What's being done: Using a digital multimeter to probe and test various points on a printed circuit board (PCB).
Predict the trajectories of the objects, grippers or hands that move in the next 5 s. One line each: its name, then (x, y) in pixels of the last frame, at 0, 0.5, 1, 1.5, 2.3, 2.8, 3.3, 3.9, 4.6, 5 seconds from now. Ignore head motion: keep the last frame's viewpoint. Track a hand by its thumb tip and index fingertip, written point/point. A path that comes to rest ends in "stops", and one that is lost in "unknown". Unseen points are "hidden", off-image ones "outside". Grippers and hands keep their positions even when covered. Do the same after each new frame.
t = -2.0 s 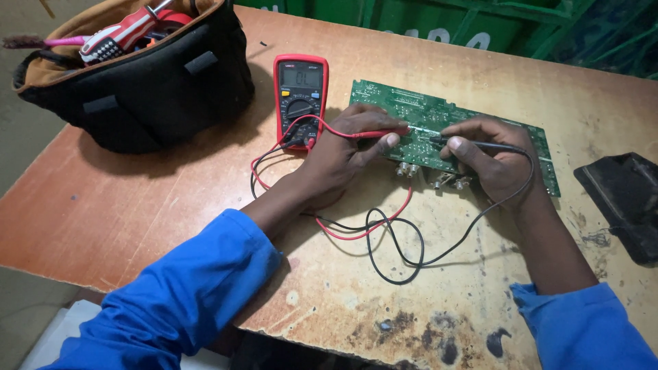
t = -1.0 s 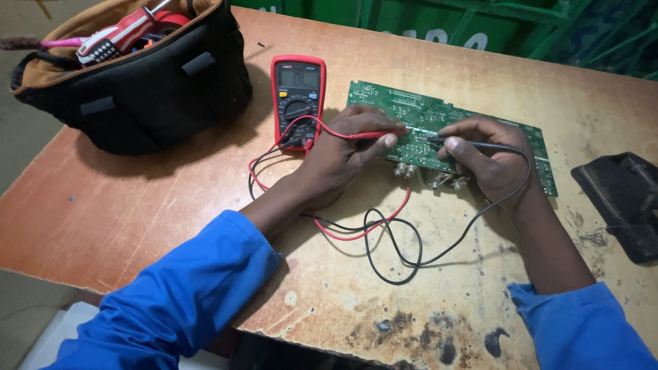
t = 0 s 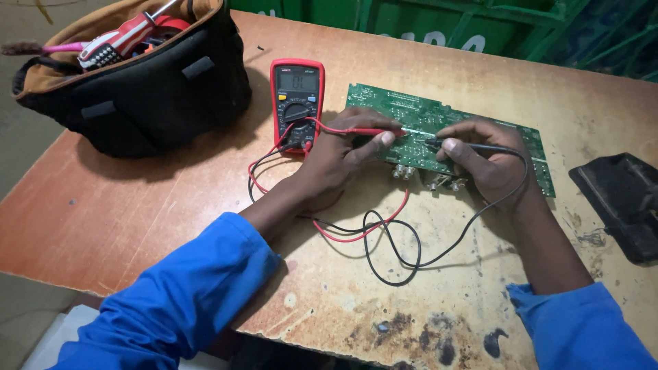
red multimeter probe: (368, 132) (368, 131) (368, 134) (367, 135) (373, 142) (383, 153) stops
black multimeter probe: (471, 146) (470, 146) (470, 146) (470, 146) (483, 139) (510, 131) stops
left hand: (391, 137)/(401, 127) (389, 137)/(400, 126) (394, 140)/(404, 127) (395, 141)/(404, 130) (396, 144)/(401, 134) (402, 155)/(409, 148) stops
right hand: (447, 143)/(441, 138) (447, 142)/(440, 139) (447, 143)/(439, 136) (447, 142)/(442, 136) (454, 139)/(455, 128) (473, 127)/(473, 134) (474, 128)/(479, 139) stops

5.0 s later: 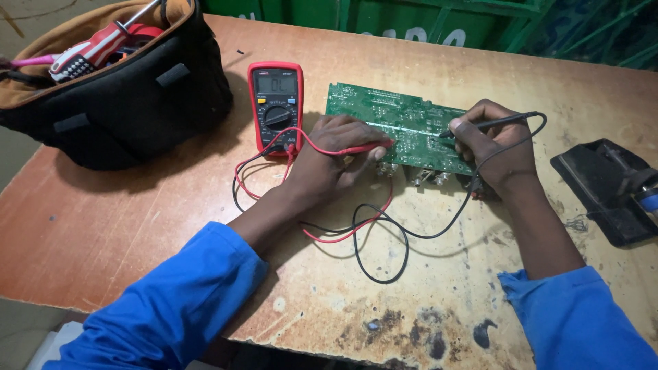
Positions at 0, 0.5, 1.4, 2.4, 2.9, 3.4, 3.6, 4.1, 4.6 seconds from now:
red multimeter probe: (363, 148) (363, 148) (387, 166) (400, 170) (406, 173) stops
left hand: (383, 151)/(389, 147) (384, 152)/(390, 146) (406, 166)/(409, 155) (413, 167)/(420, 151) (416, 169)/(427, 152) (421, 167)/(427, 153) stops
right hand: (452, 120)/(458, 132) (452, 119)/(458, 133) (441, 123)/(439, 123) (446, 124)/(442, 123) (457, 125)/(453, 127) stops

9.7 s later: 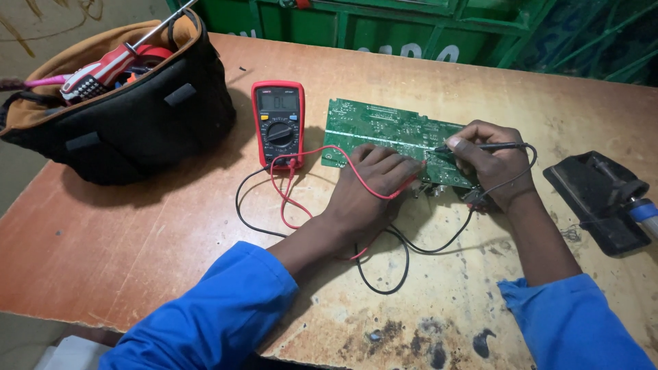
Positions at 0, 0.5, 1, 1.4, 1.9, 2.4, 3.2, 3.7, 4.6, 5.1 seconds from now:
left hand: (413, 184)/(419, 172) (414, 178)/(418, 164) (408, 184)/(420, 160) (413, 181)/(422, 159) (416, 180)/(421, 161) (414, 180)/(421, 161) (415, 179)/(420, 162) (419, 182)/(420, 169) stops

